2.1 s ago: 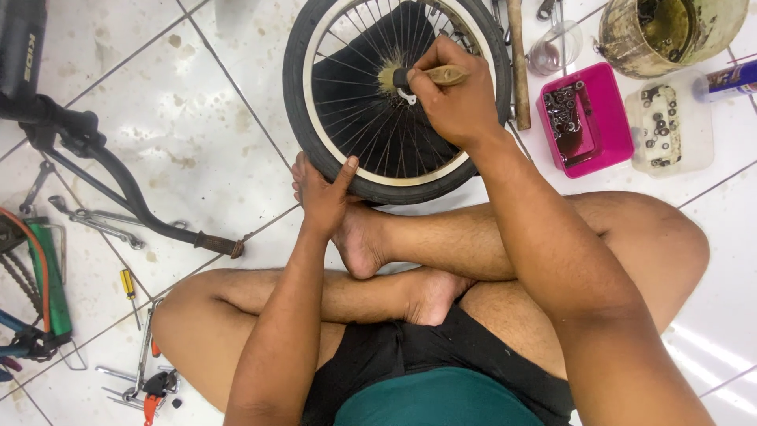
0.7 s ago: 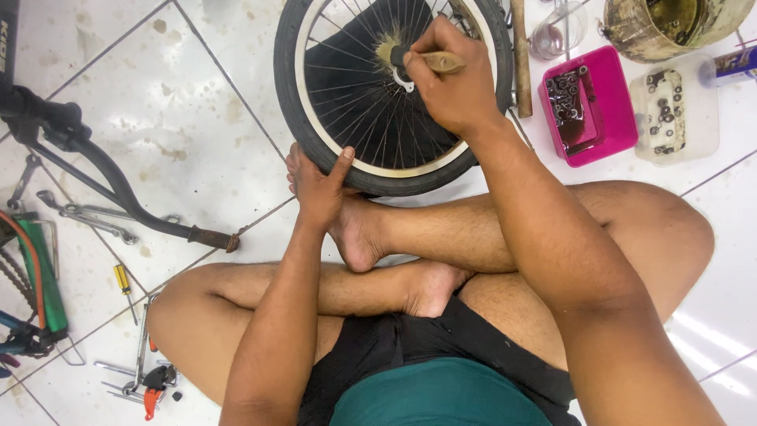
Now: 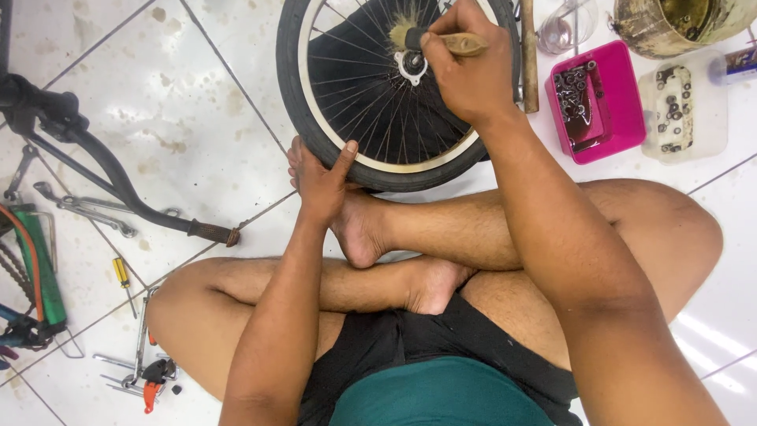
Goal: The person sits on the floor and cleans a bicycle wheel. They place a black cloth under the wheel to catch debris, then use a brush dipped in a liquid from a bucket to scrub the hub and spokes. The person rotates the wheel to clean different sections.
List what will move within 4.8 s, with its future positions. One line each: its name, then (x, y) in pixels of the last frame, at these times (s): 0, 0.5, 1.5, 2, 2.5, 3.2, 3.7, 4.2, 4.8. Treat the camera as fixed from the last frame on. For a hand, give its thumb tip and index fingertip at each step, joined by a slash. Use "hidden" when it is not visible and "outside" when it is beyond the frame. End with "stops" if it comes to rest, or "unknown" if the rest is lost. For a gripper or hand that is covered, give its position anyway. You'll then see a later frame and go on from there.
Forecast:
wooden-handled paintbrush: (436, 41) (434, 47) (440, 43) (428, 50) (433, 52) (416, 65) (424, 74) (440, 73) (475, 51)
right hand: (428, 38)/(434, 42) (426, 45)/(433, 51) (429, 37)/(433, 46) (420, 45)/(428, 54) (426, 49)/(429, 56) (408, 65)/(421, 71) (423, 70)/(430, 78) (439, 71)/(439, 75) (472, 49)/(469, 52)

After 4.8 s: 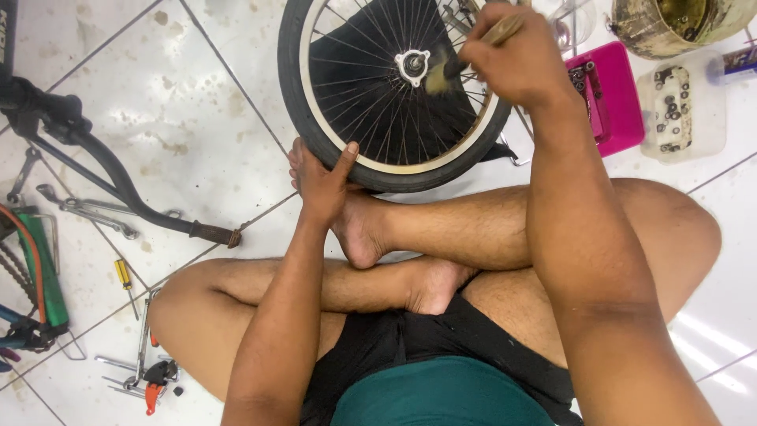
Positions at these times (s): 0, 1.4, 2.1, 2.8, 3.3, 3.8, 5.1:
wooden-handled paintbrush: (473, 53) (449, 69) (426, 110) (412, 111) (400, 153) (414, 132) (405, 123)
left hand: (352, 143)/(322, 126) (354, 145)/(320, 129) (349, 150)/(286, 122) (351, 152)/(292, 128) stops
right hand: (470, 51)/(467, 54) (439, 73)/(444, 75) (415, 118)/(421, 109) (404, 123)/(408, 116) (392, 163)/(405, 157) (404, 141)/(409, 134) (395, 138)/(402, 129)

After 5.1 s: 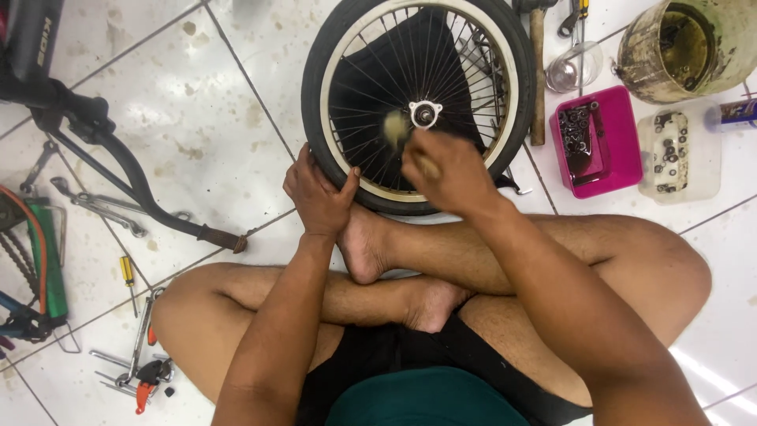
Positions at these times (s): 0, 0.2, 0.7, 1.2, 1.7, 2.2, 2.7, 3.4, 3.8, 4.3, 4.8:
wooden-handled paintbrush: (413, 149) (428, 156) (478, 126) (439, 144) (483, 85) (496, 90) (481, 87) (463, 97) (502, 72) (492, 82) (474, 92)
right hand: (402, 162)/(410, 155) (427, 165)/(431, 166) (472, 129)/(468, 125) (430, 146)/(433, 142) (467, 83)/(471, 82) (485, 87)/(490, 89) (469, 93)/(473, 86) (454, 106)/(451, 95) (490, 65)/(494, 68) (486, 79)/(488, 82) (467, 91)/(468, 91)

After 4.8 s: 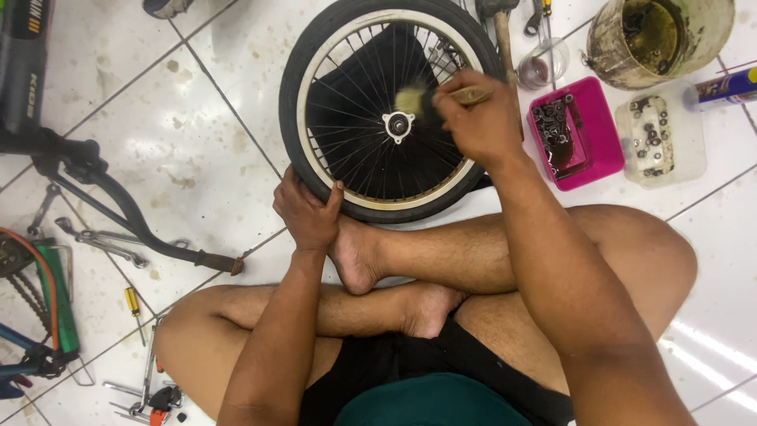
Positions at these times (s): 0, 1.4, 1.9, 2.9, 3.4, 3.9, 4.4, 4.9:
wooden-handled paintbrush: (444, 99) (433, 109) (424, 135) (601, 30) (572, 51) (605, 49) (386, 146) (383, 157)
left hand: (340, 184)/(294, 165) (370, 177)/(340, 154) (367, 177)/(339, 154) (369, 174)/(339, 154) (358, 170)/(318, 152) (332, 169)/(302, 154) stops
right hand: (436, 99)/(438, 99) (428, 118)/(423, 107) (415, 153)/(422, 143) (591, 29)/(588, 26) (557, 49)/(562, 47) (605, 43)/(609, 46) (377, 147)/(384, 144) (375, 165)/(384, 164)

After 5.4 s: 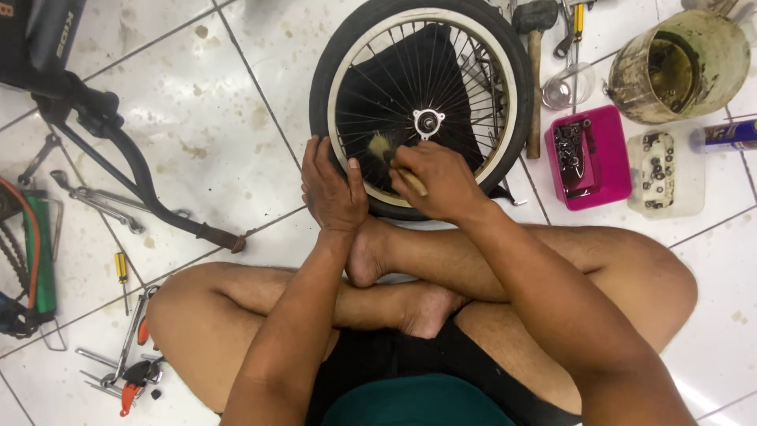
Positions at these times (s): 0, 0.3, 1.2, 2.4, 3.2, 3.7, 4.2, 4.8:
wooden-handled paintbrush: (399, 167) (422, 120) (368, 131) (375, 65) (490, 31) (450, 32) (480, 190) (441, 182)
left hand: (352, 161)/(327, 139) (353, 160)/(326, 137) (346, 165)/(319, 141) (346, 169)/(313, 142) (347, 166)/(315, 139) (347, 165)/(316, 140) (340, 158)/(308, 137) (328, 158)/(313, 142)
right hand: (393, 175)/(402, 173) (409, 130)/(418, 123) (359, 139)/(370, 138) (371, 65)/(374, 69) (481, 34)/(486, 28) (443, 34)/(450, 37) (480, 193)/(482, 183) (430, 184)/(440, 180)

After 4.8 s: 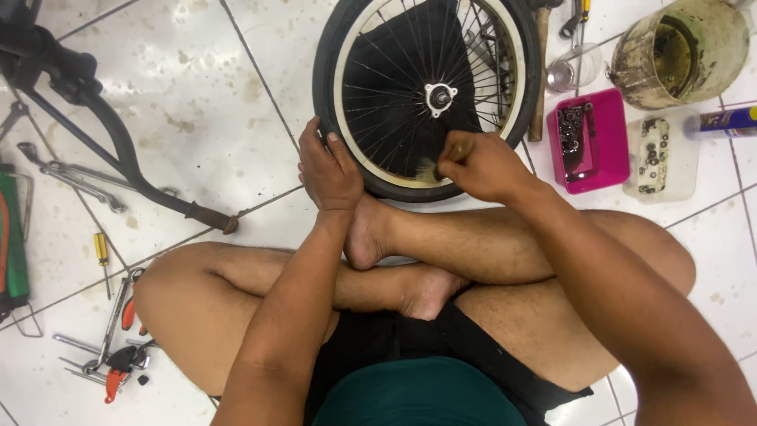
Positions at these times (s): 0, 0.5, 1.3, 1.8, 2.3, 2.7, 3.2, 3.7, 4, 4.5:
wooden-handled paintbrush: (446, 162) (438, 175) (422, 175) (439, 175) (435, 176) (421, 165) (414, 163) (407, 163) (409, 166) (405, 149)
right hand: (435, 164)/(444, 161) (428, 188)/(430, 176) (417, 185)/(419, 174) (437, 186)/(435, 184) (434, 187)/(429, 186) (406, 177)/(403, 174) (403, 173)/(400, 167) (396, 175)/(388, 166) (402, 173)/(401, 170) (392, 152)/(392, 151)

